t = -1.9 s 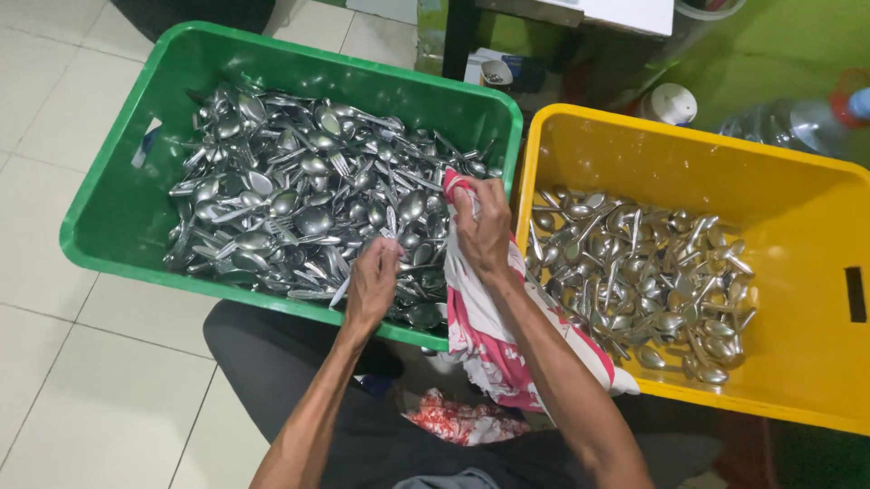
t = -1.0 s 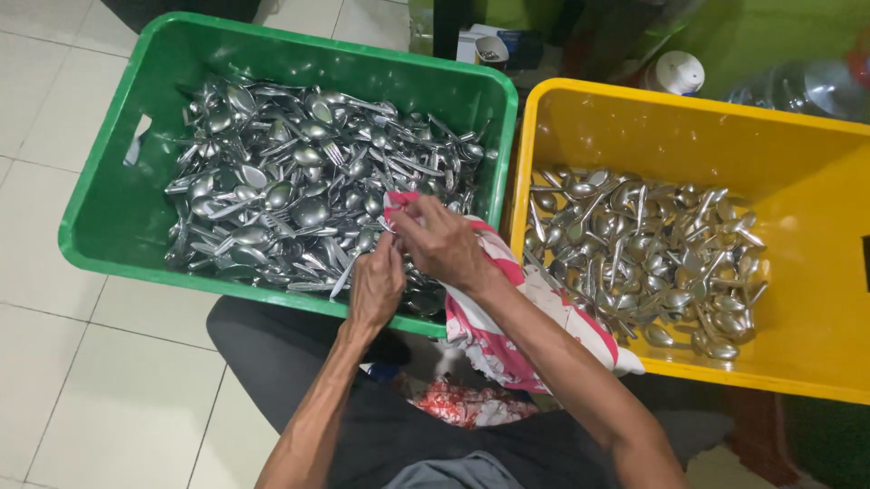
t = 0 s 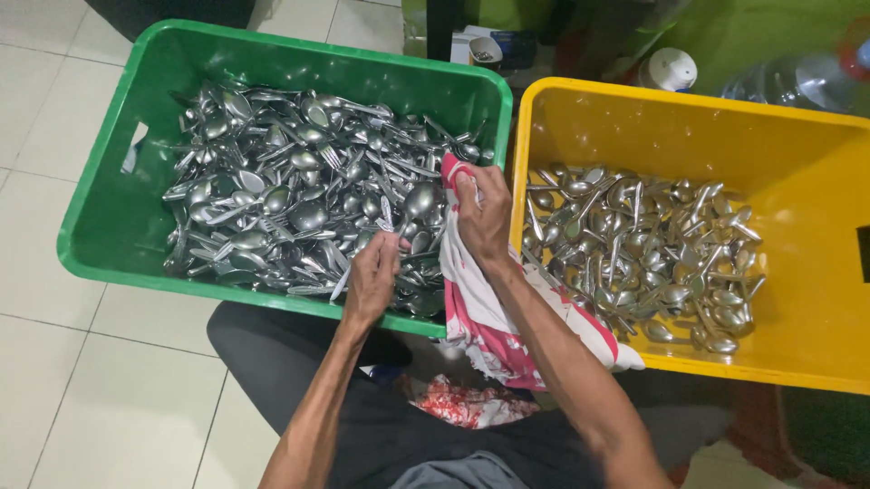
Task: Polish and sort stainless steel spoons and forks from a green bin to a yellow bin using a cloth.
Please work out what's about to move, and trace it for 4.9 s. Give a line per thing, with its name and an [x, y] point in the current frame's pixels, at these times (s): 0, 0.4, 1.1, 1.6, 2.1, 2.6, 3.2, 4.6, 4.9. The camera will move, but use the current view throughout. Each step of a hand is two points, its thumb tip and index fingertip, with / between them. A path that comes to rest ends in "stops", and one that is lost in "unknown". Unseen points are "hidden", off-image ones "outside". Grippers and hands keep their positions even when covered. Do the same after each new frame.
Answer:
red and white cloth: [495, 318] [495, 320] [491, 317] [486, 315] [499, 316] [492, 311] [477, 305] [483, 315] [477, 314]
steel spoon: [413, 217] [413, 213] [386, 201] [418, 180] [421, 191] [442, 206] [495, 146] [458, 217] [453, 248]
left hand: [394, 241]/[408, 252] [396, 241]/[409, 247] [381, 243]/[391, 244] [427, 227]/[431, 226] [424, 211]/[440, 213] [435, 224]/[451, 225] [403, 237]/[399, 226] [434, 251]/[441, 231] [415, 236]/[424, 218]
right hand: [462, 178]/[455, 170] [442, 183]/[440, 178] [435, 177]/[437, 181] [438, 193]/[438, 200] [427, 223]/[425, 216] [435, 183]/[444, 199] [499, 129]/[495, 121] [467, 184]/[471, 190] [464, 194]/[466, 208]

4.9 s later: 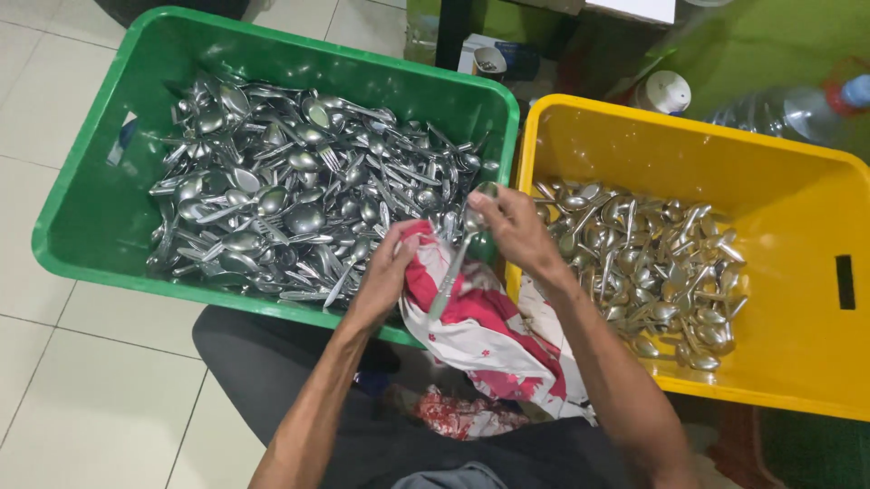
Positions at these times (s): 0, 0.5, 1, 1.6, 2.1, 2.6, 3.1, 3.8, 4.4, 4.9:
red and white cloth: [481, 323] [486, 340] [510, 331] [545, 333] [542, 321] [478, 303] [483, 302] [486, 308] [507, 329] [510, 328]
steel spoon: [459, 255] [400, 192] [438, 241] [556, 247] hidden hidden hidden hidden hidden hidden
steel spoon: [345, 276] [345, 276] [345, 276] [345, 276] [345, 276] [340, 268] [380, 206] [391, 210] [409, 236] [415, 229]
left hand: [423, 241]/[431, 223] [413, 227]/[428, 226] [428, 254]/[441, 276] [541, 270]/[549, 283] [488, 248]/[477, 240] [340, 271]/[330, 266] [399, 225]/[390, 228] [399, 224]/[396, 230] [401, 250]/[408, 259] [401, 245]/[410, 255]
right hand: [473, 201]/[475, 215] [441, 263]/[429, 229] [449, 222]/[444, 215] [409, 260]/[424, 236] [456, 238]/[440, 207] [450, 205]/[449, 198] [466, 199]/[446, 196] [459, 217]/[458, 208] [428, 219]/[428, 205] [427, 214]/[428, 205]

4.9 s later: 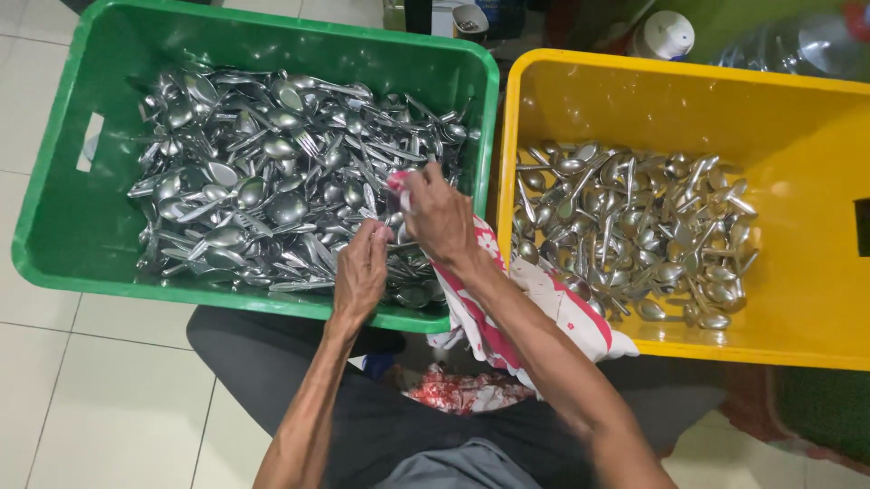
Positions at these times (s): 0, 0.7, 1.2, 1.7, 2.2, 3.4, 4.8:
red and white cloth: [503, 307] [498, 307] [500, 311] [497, 312] [494, 307] [476, 299] [482, 306]
steel spoon: [394, 215] [391, 215] [387, 221] [388, 223] [404, 223] [381, 195] [366, 213]
left hand: [382, 232]/[393, 241] [379, 233]/[389, 241] [370, 232]/[387, 240] [377, 234]/[390, 243] [418, 246]/[408, 231] [398, 239]/[406, 246] [372, 210]/[385, 196]
right hand: [408, 196]/[408, 187] [405, 195]/[397, 175] [400, 213]/[384, 194] [394, 204]/[385, 189] [404, 202]/[410, 194] [427, 188]/[420, 197] [416, 203]/[424, 186]

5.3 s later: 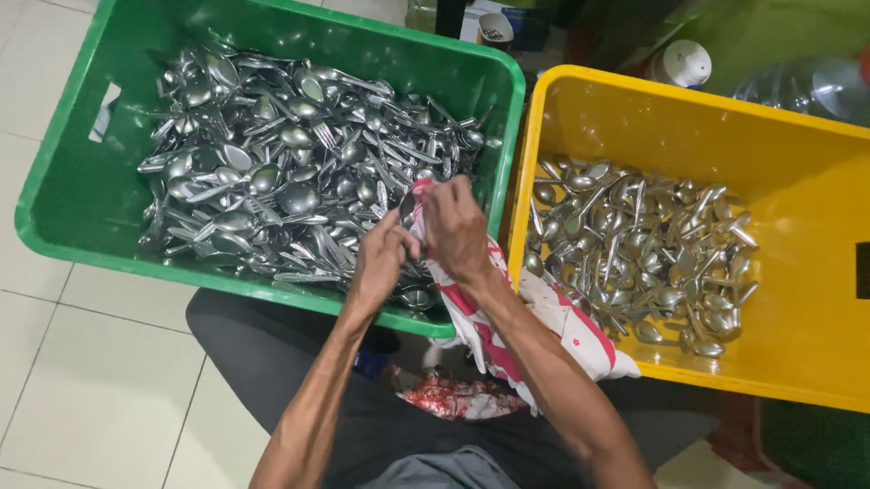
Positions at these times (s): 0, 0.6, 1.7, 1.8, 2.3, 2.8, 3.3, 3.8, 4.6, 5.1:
red and white cloth: [500, 315] [497, 324] [498, 326] [501, 325] [496, 324] [504, 329] [519, 328] [527, 329] [534, 319] [537, 319]
steel spoon: [405, 212] [405, 217] [397, 239] [397, 219] [413, 207] [386, 184] [411, 237] [454, 238] hidden hidden
left hand: [399, 233]/[408, 209] [391, 226]/[396, 209] [382, 191]/[406, 181] [377, 182]/[415, 179] [403, 174]/[426, 177] [386, 189]/[413, 189] [399, 253]/[414, 263] [462, 237]/[458, 217] [345, 250]/[340, 250] [356, 216]/[356, 200]
right hand: [428, 194]/[428, 197] [432, 204]/[431, 195] [430, 209]/[422, 197] [419, 206]/[410, 190] [416, 223]/[406, 213] [406, 240]/[400, 241] [423, 211]/[420, 205] [414, 251]/[408, 235] stops

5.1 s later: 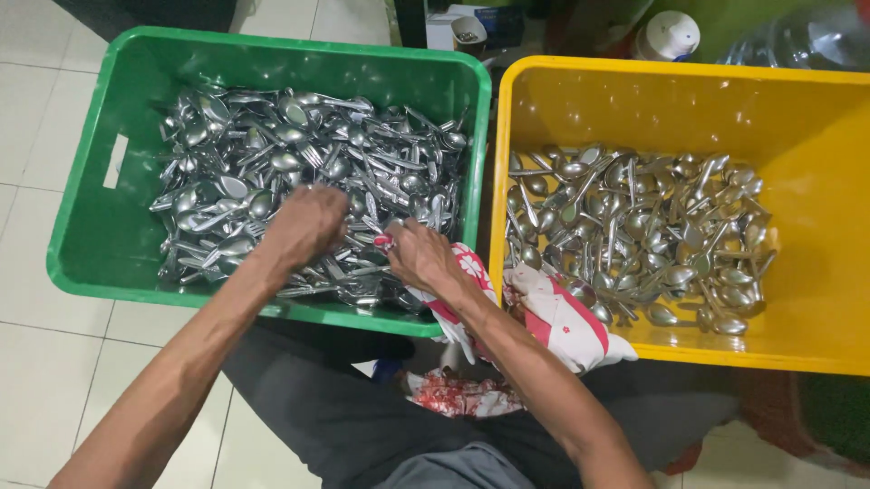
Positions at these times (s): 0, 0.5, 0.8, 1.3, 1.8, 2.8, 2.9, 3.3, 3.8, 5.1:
red and white cloth: [525, 310] [513, 308] [506, 305] [502, 317] [498, 317] [504, 319] [505, 318] [486, 316] [501, 324] [500, 319]
steel spoon: [334, 225] [332, 203] [360, 210] [386, 228] [373, 231] [376, 229] [371, 211] [390, 223] [375, 217] [390, 256]
left hand: [338, 226]/[336, 210] [332, 185]/[321, 181] [345, 213]/[337, 206] [375, 236]/[391, 242] [374, 240]/[387, 252] [370, 243]/[386, 223] [367, 243]/[379, 215] [388, 246]/[394, 239] [360, 241]/[376, 251] [383, 198]/[405, 187]
right hand: [396, 249]/[389, 238] [397, 226]/[394, 213] [409, 207]/[409, 192] [387, 211]/[386, 200] [381, 227]/[375, 220] [386, 226]/[374, 214] [389, 230]/[380, 215] [397, 203]/[399, 196] [389, 220]/[380, 216] [384, 223]/[391, 224]

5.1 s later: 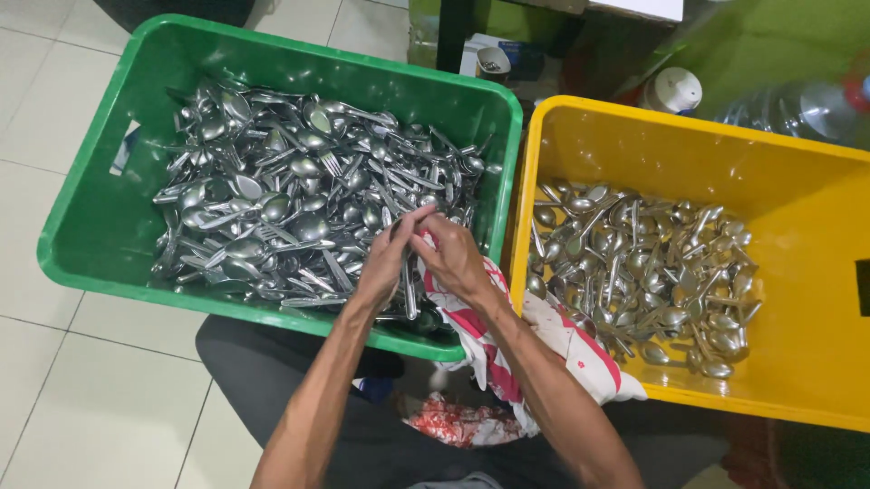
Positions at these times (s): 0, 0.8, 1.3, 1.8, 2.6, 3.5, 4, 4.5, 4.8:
steel spoon: [411, 272] [389, 239] [381, 238] [379, 228] [417, 224] [373, 195] [408, 257] [426, 236] [407, 258]
left hand: [411, 214]/[430, 205] [363, 195]/[389, 208] [359, 201]/[376, 212] [374, 223]/[372, 228] [361, 205]/[390, 202] [376, 200]/[399, 199] [406, 269]/[414, 280] [431, 266]/[422, 239] [396, 213]/[413, 202]
right hand: [408, 238]/[414, 240] [409, 274]/[409, 274] [407, 260]/[407, 250] [406, 231]/[399, 199] [431, 220]/[425, 215] [407, 238]/[402, 239] [408, 230]/[405, 224] [429, 218]/[432, 207] [410, 230]/[414, 227]

